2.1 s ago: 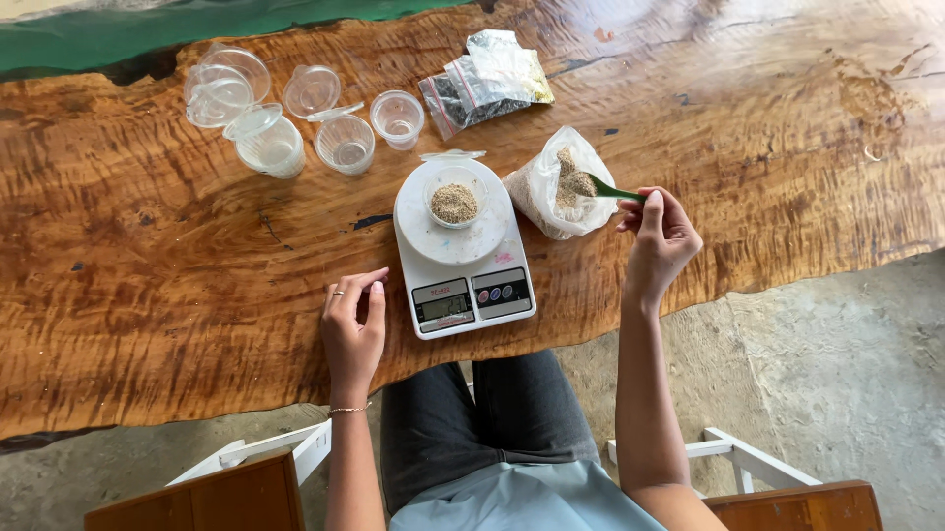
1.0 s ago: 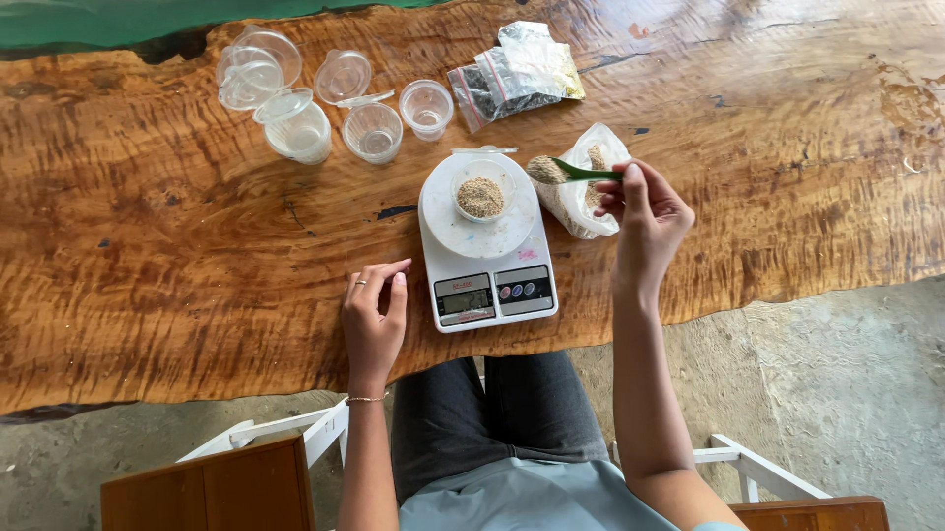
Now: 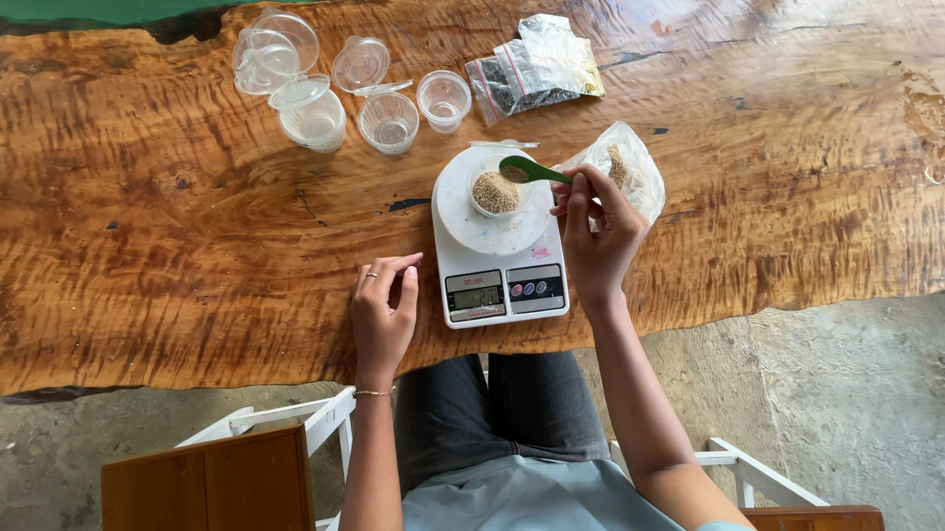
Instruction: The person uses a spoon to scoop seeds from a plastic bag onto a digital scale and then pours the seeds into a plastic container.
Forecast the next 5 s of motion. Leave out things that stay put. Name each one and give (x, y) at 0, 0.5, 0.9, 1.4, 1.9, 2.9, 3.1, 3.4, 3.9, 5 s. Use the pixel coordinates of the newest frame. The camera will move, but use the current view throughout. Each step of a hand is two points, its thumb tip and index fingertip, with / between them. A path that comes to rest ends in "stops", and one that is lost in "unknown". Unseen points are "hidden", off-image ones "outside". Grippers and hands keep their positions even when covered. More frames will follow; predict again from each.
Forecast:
green plastic spoon: (539, 173) (527, 175) (537, 176) (667, 173) (635, 185) (655, 187) (657, 185) (657, 184) (663, 181) (533, 173)
right hand: (580, 179)/(564, 176) (569, 190)/(548, 192) (591, 183)/(570, 183) (730, 176)/(708, 174) (673, 163)/(655, 175) (712, 180)/(689, 184) (712, 177)/(691, 183) (714, 177)/(693, 183) (723, 175)/(701, 178) (570, 164)/(555, 164)

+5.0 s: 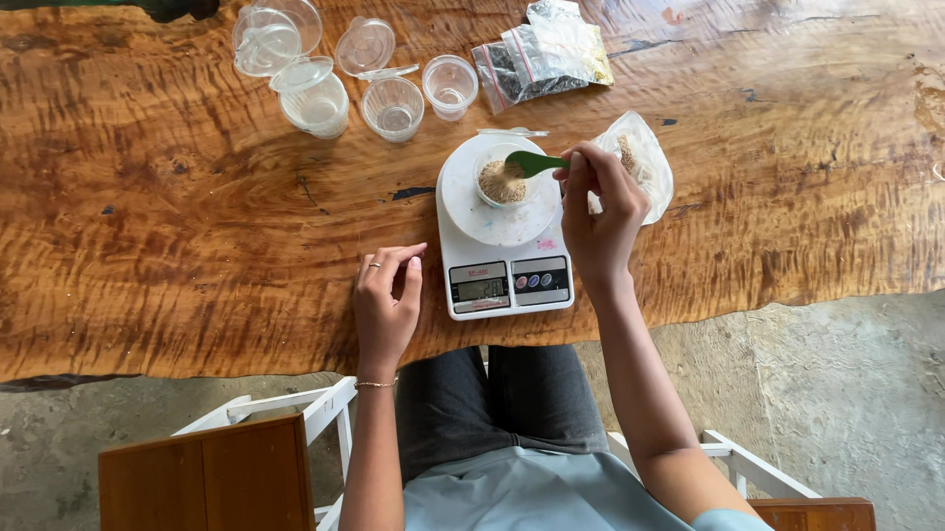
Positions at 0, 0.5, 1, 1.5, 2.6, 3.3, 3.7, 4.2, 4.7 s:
green plastic spoon: (543, 162) (529, 169) (659, 174) (656, 170) (660, 183) (679, 176) (609, 159) (536, 165) (550, 168)
right hand: (581, 154)/(566, 154) (565, 182)/(541, 187) (726, 181)/(705, 179) (690, 185)/(673, 178) (710, 185)/(691, 185) (737, 179)/(716, 176) (669, 152)/(650, 154) (574, 180)/(554, 181) (594, 180)/(577, 180)

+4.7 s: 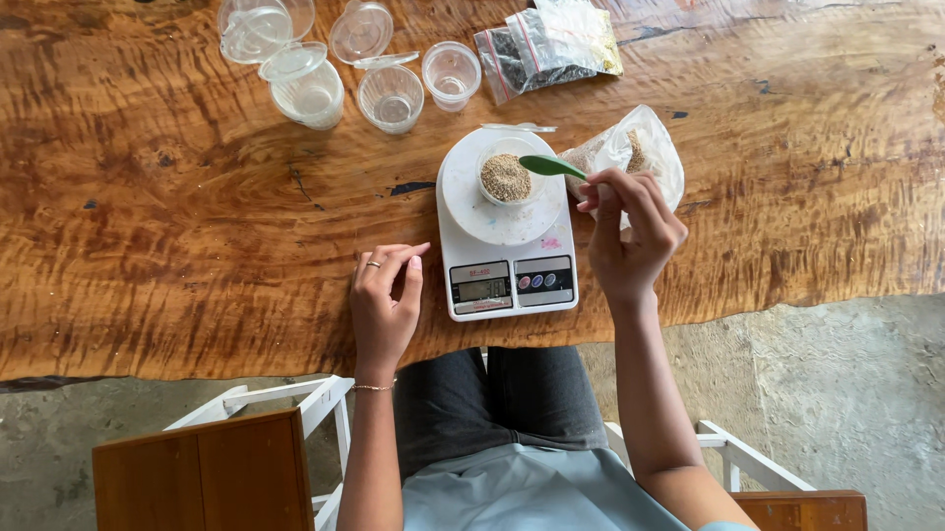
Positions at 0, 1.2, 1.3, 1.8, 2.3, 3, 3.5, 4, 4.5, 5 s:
green plastic spoon: (558, 168) (676, 156) (665, 150) (658, 172) (659, 188) (676, 183) (684, 177) (622, 164) (551, 169) (565, 161)
right hand: (605, 181)/(586, 181) (720, 165)/(704, 157) (700, 161)/(683, 158) (699, 179)/(679, 176) (698, 187)/(678, 189) (728, 190)/(708, 187) (742, 185)/(721, 182) (685, 161)/(665, 160) (602, 165)/(583, 166) (615, 160)/(596, 162)

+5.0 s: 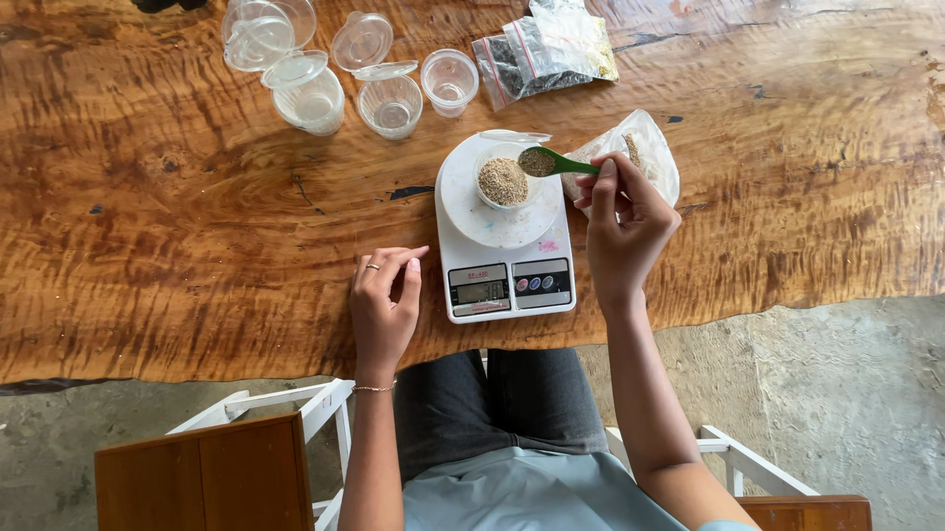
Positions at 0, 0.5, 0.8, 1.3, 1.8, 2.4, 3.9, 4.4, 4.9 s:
green plastic spoon: (561, 164) (552, 163) (551, 161) (536, 171) (603, 164) (673, 164) (654, 191) (679, 183) (687, 177)
right hand: (609, 163)/(591, 165) (603, 167)/(583, 168) (601, 170)/(582, 167) (580, 184)/(561, 187) (663, 169)/(645, 167) (720, 180)/(702, 178) (705, 193)/(687, 191) (735, 191)/(716, 190) (748, 186)/(726, 183)

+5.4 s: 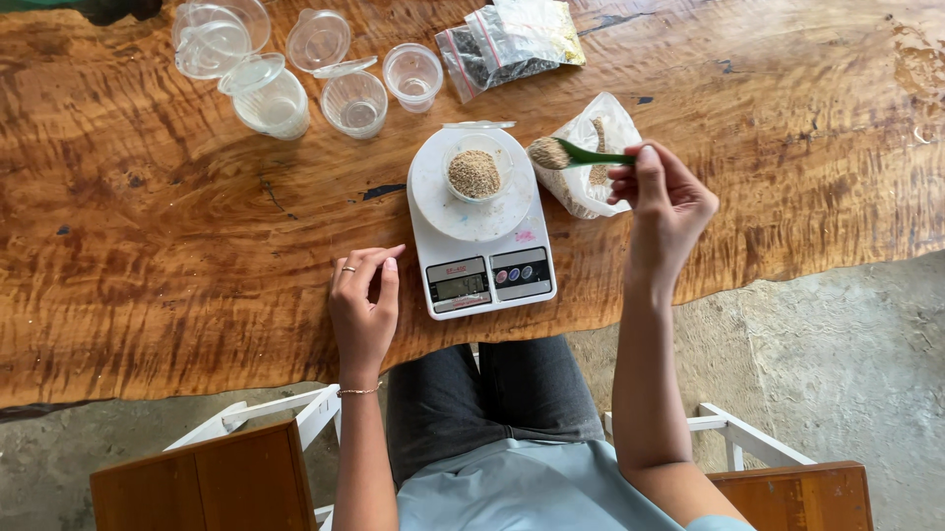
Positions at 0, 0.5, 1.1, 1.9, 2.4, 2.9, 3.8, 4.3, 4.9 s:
green plastic spoon: (582, 156) (516, 153) (507, 165) (512, 168) (503, 156) (495, 174) (495, 157) (532, 166) (622, 143)
right hand: (644, 152)/(628, 152) (565, 156)/(548, 158) (553, 183)/(532, 192) (556, 180)/(540, 182) (543, 174)/(523, 174) (537, 186)/(519, 188) (537, 173)/(517, 174) (588, 182)/(569, 179) (655, 164)/(640, 159)

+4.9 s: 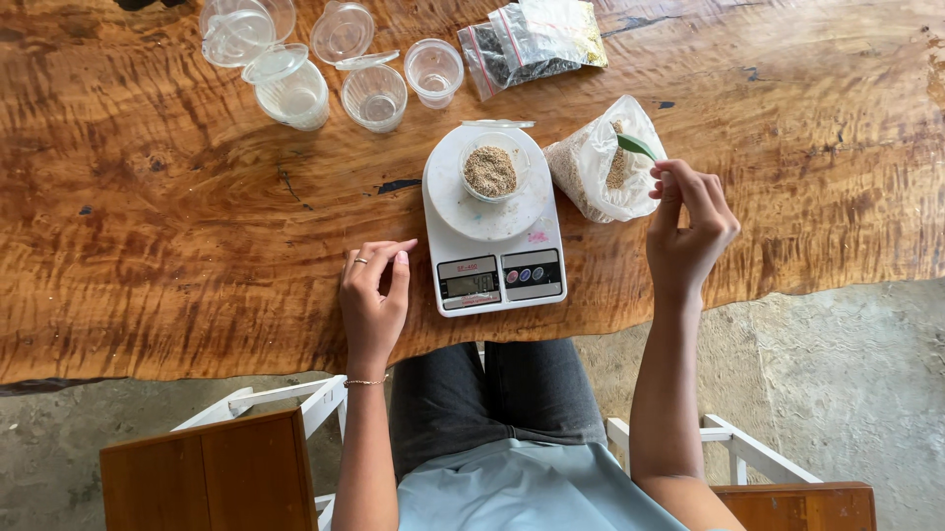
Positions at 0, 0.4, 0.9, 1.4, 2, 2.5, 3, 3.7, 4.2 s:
green plastic spoon: (641, 148) (634, 163) (636, 177) (647, 177) (664, 174) (668, 172) (653, 155) (539, 153) (546, 142)
right hand: (674, 170)/(658, 164) (668, 170)/(652, 169) (678, 176)/(659, 179) (697, 179)/(679, 177) (719, 180)/(701, 179) (723, 180)/(709, 176) (711, 159)/(699, 156) (586, 142)/(570, 143) (596, 137)/(578, 134)

